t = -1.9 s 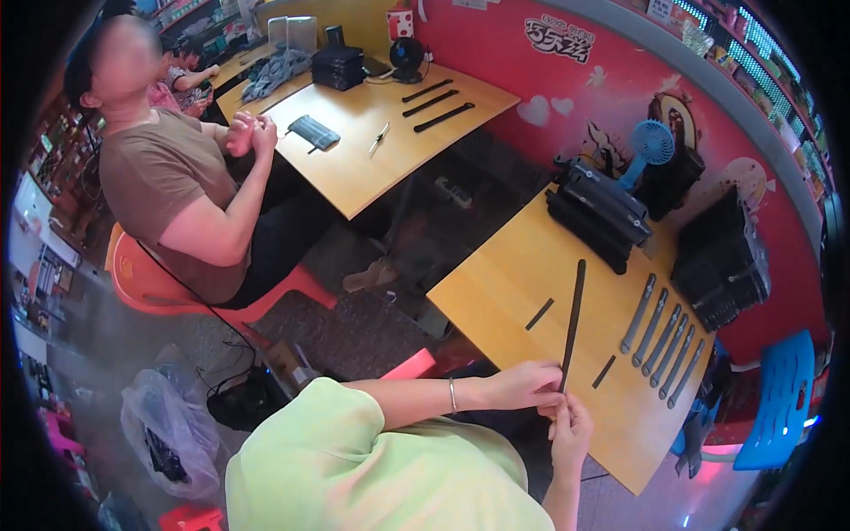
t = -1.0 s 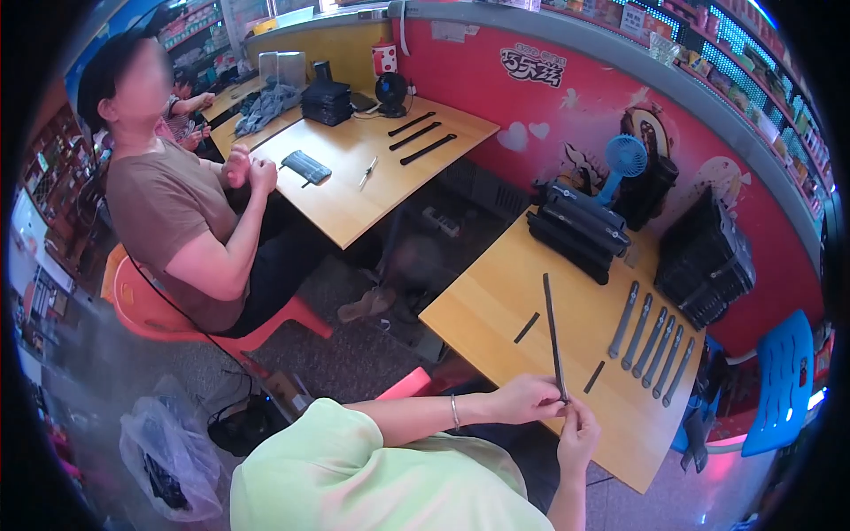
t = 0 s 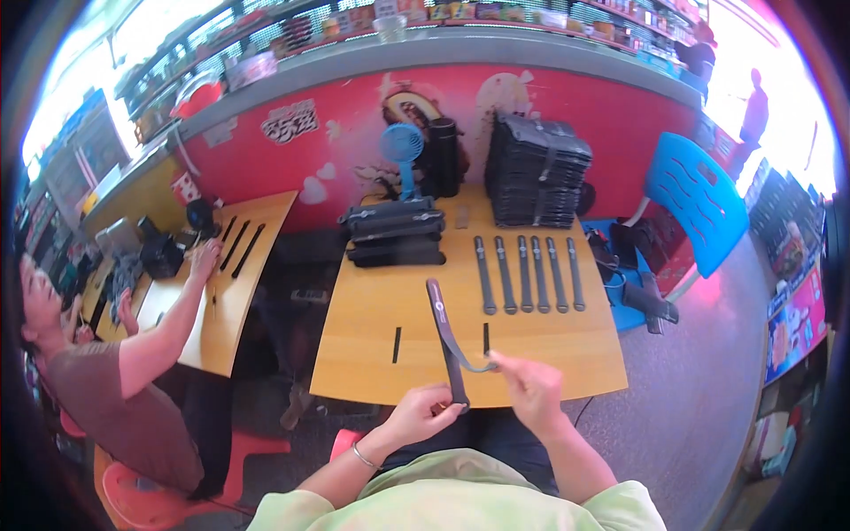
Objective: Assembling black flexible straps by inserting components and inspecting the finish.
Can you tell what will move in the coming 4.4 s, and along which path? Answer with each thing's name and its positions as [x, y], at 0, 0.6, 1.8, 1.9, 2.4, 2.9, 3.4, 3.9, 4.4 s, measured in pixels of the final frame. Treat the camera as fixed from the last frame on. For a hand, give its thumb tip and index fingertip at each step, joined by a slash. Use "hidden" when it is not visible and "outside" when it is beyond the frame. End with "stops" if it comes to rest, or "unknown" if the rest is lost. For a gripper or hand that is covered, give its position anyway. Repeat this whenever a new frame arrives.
black strap with white logo: [450, 345] [396, 371] [456, 385] [481, 383] [582, 272] [466, 240] [464, 268] stops
black strap with white logo: [449, 356] [387, 369] [439, 369] [461, 379] [385, 352] [358, 346] [361, 342] [369, 335] [410, 336]
thin awl tool with dark handle: hidden [471, 387] [508, 382] [535, 368] [642, 278] [545, 287] [471, 291] [468, 325] [463, 369]
left hand: [461, 406]/[459, 406] [416, 362]/[421, 351] [440, 382]/[453, 373] [454, 400]/[469, 400] [402, 358]/[410, 364] [354, 336]/[375, 330] [358, 334]/[375, 323] [367, 329]/[385, 314] [404, 322]/[426, 310]
right hand: [509, 363]/[501, 351] [483, 387]/[476, 372] [486, 383]/[480, 376] [522, 359]/[515, 357] [634, 259]/[629, 252] [488, 257]/[491, 238] [465, 293]/[476, 280] [465, 307]/[472, 288] [454, 381]/[446, 378]

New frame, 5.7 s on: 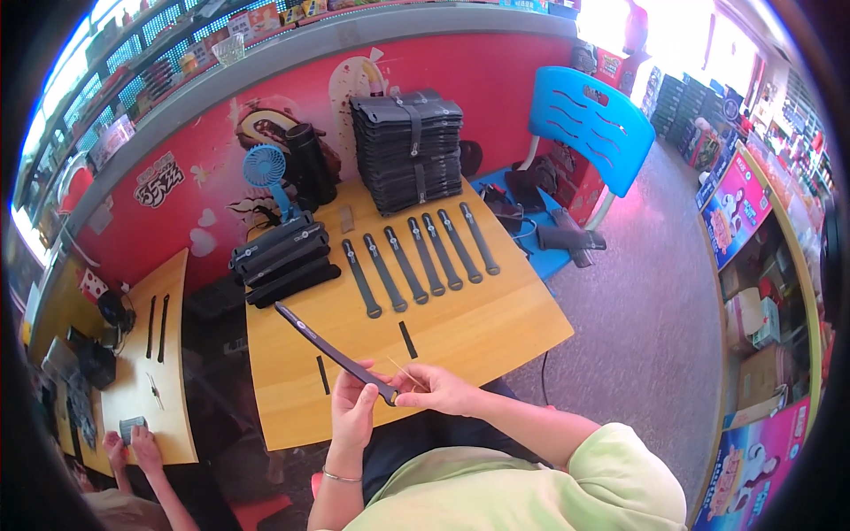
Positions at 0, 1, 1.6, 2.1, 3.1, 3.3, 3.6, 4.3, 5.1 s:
black strap with white logo: [335, 356] [335, 359] [325, 384] [315, 374] [310, 379] [310, 380] [308, 383] [317, 408] [327, 416]
thin awl tool with dark handle: [412, 377] [419, 379] [412, 377] [407, 376] [399, 378] [400, 379] [398, 378] [408, 381] [389, 383]
left hand: [378, 381]/[373, 359] [382, 380]/[376, 362] [399, 387]/[394, 366] [375, 374]/[374, 359] [362, 370]/[365, 353] [365, 371]/[366, 354] [365, 370]/[363, 352] [372, 374]/[364, 358] [362, 372]/[350, 360]
right hand: [401, 395]/[395, 385] [402, 396]/[403, 384] [407, 379]/[410, 388] [413, 364]/[401, 378] [414, 380]/[404, 372] [414, 380]/[404, 371] [415, 379]/[406, 373] [414, 381]/[408, 378] [404, 383]/[399, 380]

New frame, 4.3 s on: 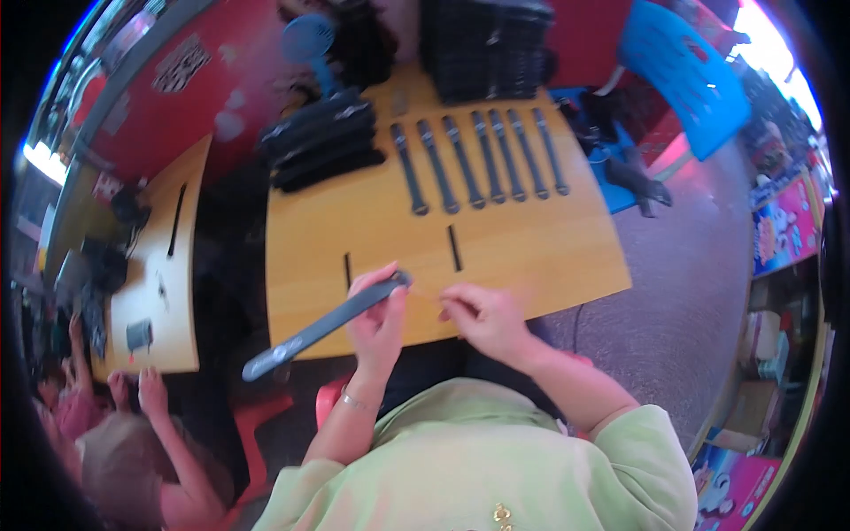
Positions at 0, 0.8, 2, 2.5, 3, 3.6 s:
black strap with white logo: [329, 323] [340, 333] [362, 340] [352, 333] [367, 334] [344, 273]
thin awl tool with dark handle: [442, 300] [419, 300] [424, 295] [419, 295] [431, 297] [422, 295]
left hand: [401, 287]/[394, 266] [389, 283]/[377, 267] [427, 297]/[418, 284] [426, 295]/[420, 288] [428, 292]/[431, 313] [441, 301]/[441, 299]
right hand: [449, 301]/[442, 296] [437, 302]/[431, 297] [446, 299]/[440, 281] [443, 303]/[438, 283] [454, 296]/[442, 279] [447, 301]/[437, 290]

